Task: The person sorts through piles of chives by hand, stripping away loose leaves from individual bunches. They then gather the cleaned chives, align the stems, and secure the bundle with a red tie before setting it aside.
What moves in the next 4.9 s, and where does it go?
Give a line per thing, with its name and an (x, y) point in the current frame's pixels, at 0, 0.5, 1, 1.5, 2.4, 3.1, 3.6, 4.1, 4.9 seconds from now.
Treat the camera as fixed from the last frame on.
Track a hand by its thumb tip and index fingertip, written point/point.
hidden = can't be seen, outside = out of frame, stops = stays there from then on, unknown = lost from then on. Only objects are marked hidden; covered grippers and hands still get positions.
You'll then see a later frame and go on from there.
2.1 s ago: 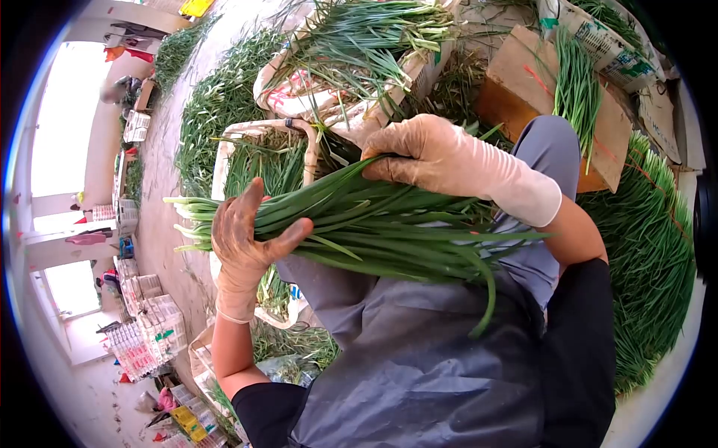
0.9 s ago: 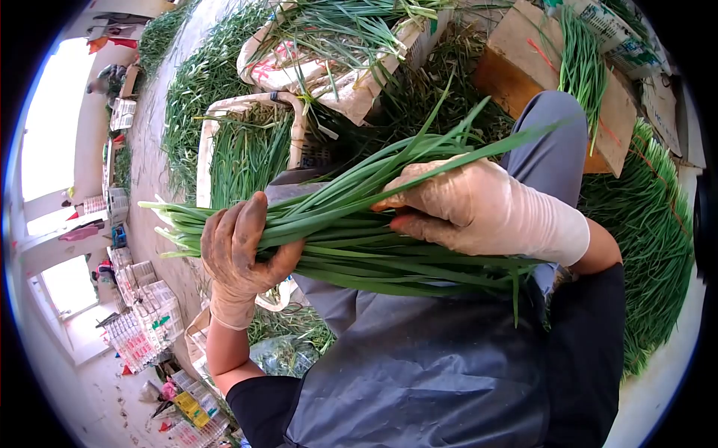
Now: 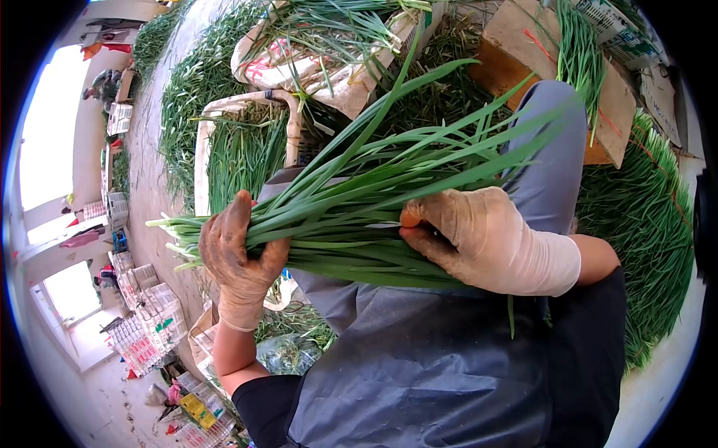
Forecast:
thick bunch of cleaned chives: (342, 222) (340, 227) (336, 223) (337, 207) (350, 179) hidden hidden (598, 64) (593, 69)
left hand: (281, 223)/(243, 193) (293, 231)/(256, 200) (294, 217)/(307, 206) (304, 219)/(298, 197) (302, 200)/(321, 170) outside unknown
right hand: (413, 235)/(414, 213) (395, 231)/(396, 207) (332, 180)/(336, 174) (367, 209)/(340, 194) (397, 152)/(393, 140) (534, 48)/(567, 3) (642, 60)/(635, 48) (601, 107)/(601, 110) (610, 119)/(609, 120)

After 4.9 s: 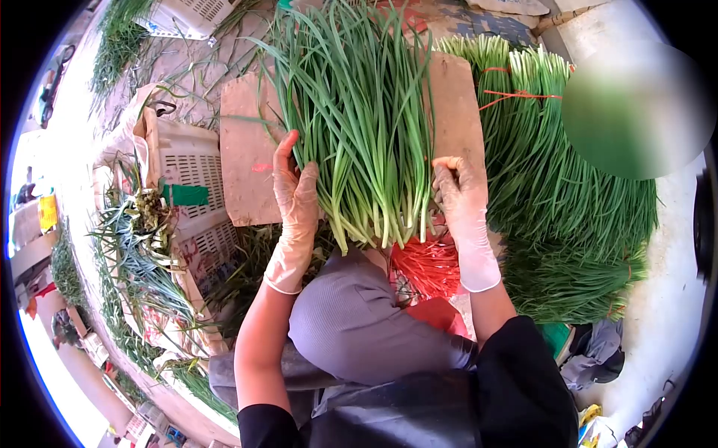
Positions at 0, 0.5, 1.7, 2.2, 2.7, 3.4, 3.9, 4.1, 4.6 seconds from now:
thick bunch of cleaned chives: (361, 129) (363, 124) (302, 159) stops
small fanned bunch of chives: hidden hidden (199, 357) (211, 351) (208, 374) (189, 393) (197, 364) (205, 367) (207, 357)
few chive stalks: hidden hidden hidden hidden hidden hidden (159, 321) (177, 328) (201, 346)
left hand: (312, 166)/(295, 134) (342, 181)/(327, 157) (221, 366)/(226, 357) (229, 358)/(229, 352) (220, 368)/(219, 361) (199, 392)/(196, 386) (209, 369)/(209, 357) (213, 366)/(211, 354) (229, 355)/(233, 348)
right hand: (433, 170)/(435, 166) (411, 179)/(426, 160) (232, 376)/(233, 367) (225, 356)/(240, 351) (232, 375)/(246, 377) (275, 353)/(275, 346) (180, 326)/(185, 314) (209, 340)/(216, 331) (217, 366)/(224, 361)

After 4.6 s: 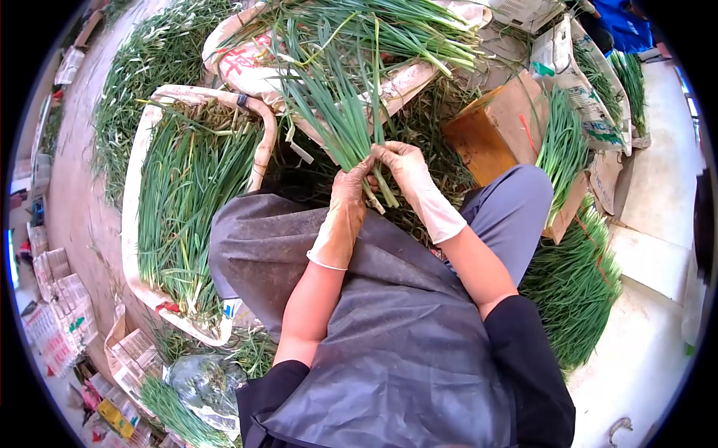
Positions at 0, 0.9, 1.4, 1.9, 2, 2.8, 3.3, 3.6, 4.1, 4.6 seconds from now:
small fanned bunch of chives: (342, 132) (335, 127) (335, 127) (320, 126) (324, 116) (329, 124) (328, 132) (296, 131) (317, 134) (320, 129)
left hand: (368, 157)/(370, 158) (366, 147)/(382, 152) (373, 152)/(383, 150) (362, 149)/(370, 153) (361, 146)/(371, 146) (371, 152)/(373, 152) (363, 151)/(367, 154) (341, 144)/(346, 144) (362, 154)/(362, 152) (368, 153)/(369, 146)
right hand: (374, 148)/(371, 154) (389, 166)/(393, 138) (385, 175)/(383, 178) (374, 182)/(378, 168) (370, 170)/(375, 169) (379, 173)/(383, 170) (399, 158)/(396, 167) (418, 168)/(417, 177) (389, 177)/(392, 166) (386, 177)/(381, 152)

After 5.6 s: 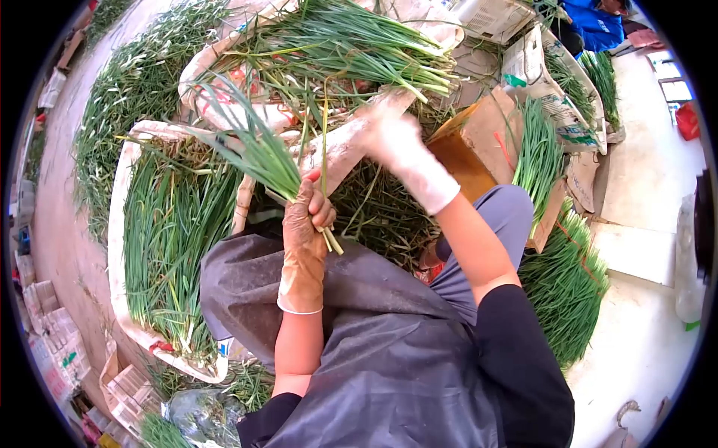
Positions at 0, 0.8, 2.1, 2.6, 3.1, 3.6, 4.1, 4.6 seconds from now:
small fanned bunch of chives: (271, 162) (294, 172) (269, 168) (271, 171) (220, 200) (223, 194) (243, 185) (282, 187)
loose pile of untrimmed chives: (365, 47) (365, 47) (368, 39) (331, 77) stops
left hand: (302, 179)/(317, 172) (330, 184)/(335, 180) (309, 180)/(318, 175) (302, 180)/(318, 164) (258, 199)/(272, 176) (266, 194)/(272, 188) (290, 191)/(293, 184) (330, 193)/(329, 189)
right hand: (366, 132)/(371, 124) (357, 217)/(355, 201) (417, 75)/(434, 34) (361, 140)/(374, 102) (386, 196)/(391, 190) (303, 164)/(318, 164) (338, 77)/(346, 79) (347, 204)/(342, 210)

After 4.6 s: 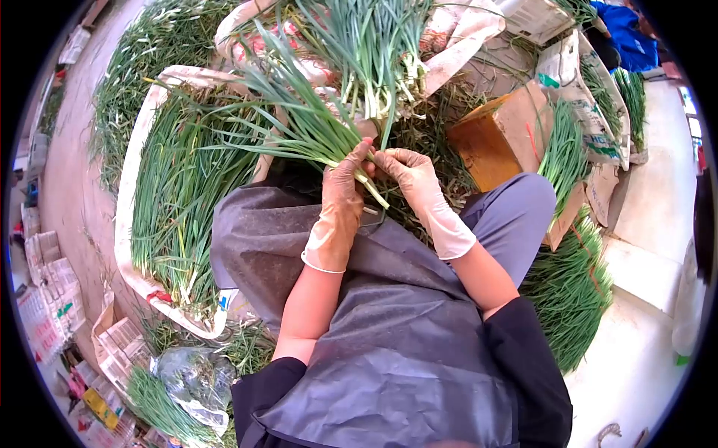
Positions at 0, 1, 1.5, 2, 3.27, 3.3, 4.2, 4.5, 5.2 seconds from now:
small fanned bunch of chives: (316, 132) (303, 123) (258, 136) (269, 132) (307, 128) (302, 126) (296, 127) (279, 129) (295, 128)
left hand: (365, 144)/(364, 142) (362, 149)/(355, 134) (307, 138)/(304, 132) (312, 134)/(313, 126) (357, 145)/(359, 141) (351, 143)/(353, 139) (353, 148)/(339, 139) (337, 141)/(317, 138) (342, 137)/(340, 136)
right hand: (382, 157)/(375, 164) (372, 144)/(371, 148) (414, 183)/(423, 185) (367, 185)/(375, 182) (396, 150)/(395, 154) (398, 163)/(397, 166) (383, 163)/(385, 163) (400, 174)/(404, 173) (382, 110)/(377, 117)

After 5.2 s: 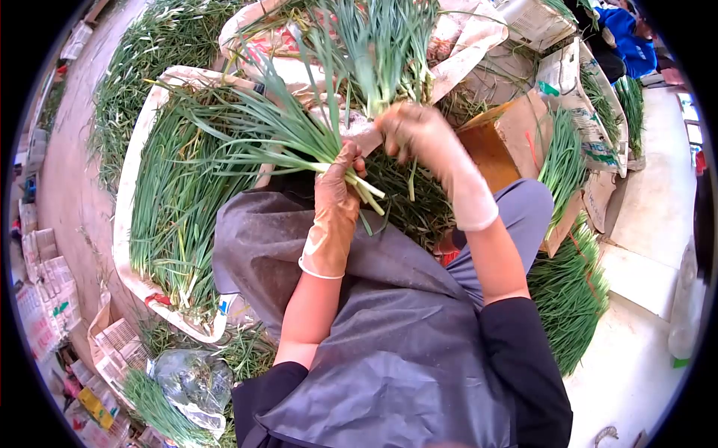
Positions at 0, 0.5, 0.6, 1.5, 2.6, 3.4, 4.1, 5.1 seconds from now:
small fanned bunch of chives: (301, 134) (329, 145) (304, 150) (298, 145) (280, 150) (305, 154) (270, 204) (327, 242)
left hand: (348, 145)/(346, 144) (370, 165)/(368, 162) (351, 164)/(348, 161) (349, 155)/(349, 154) (317, 156)/(315, 152) (354, 170)/(353, 165) (323, 248)/(315, 225) (349, 327)/(328, 291)
right hand: (390, 119)/(383, 126) (388, 178)/(390, 182) (400, 206)/(401, 208) (422, 81)/(422, 75) (479, 178)/(480, 179) (380, 170)/(379, 165) (494, 98)/(493, 92) (448, 258)/(420, 244)

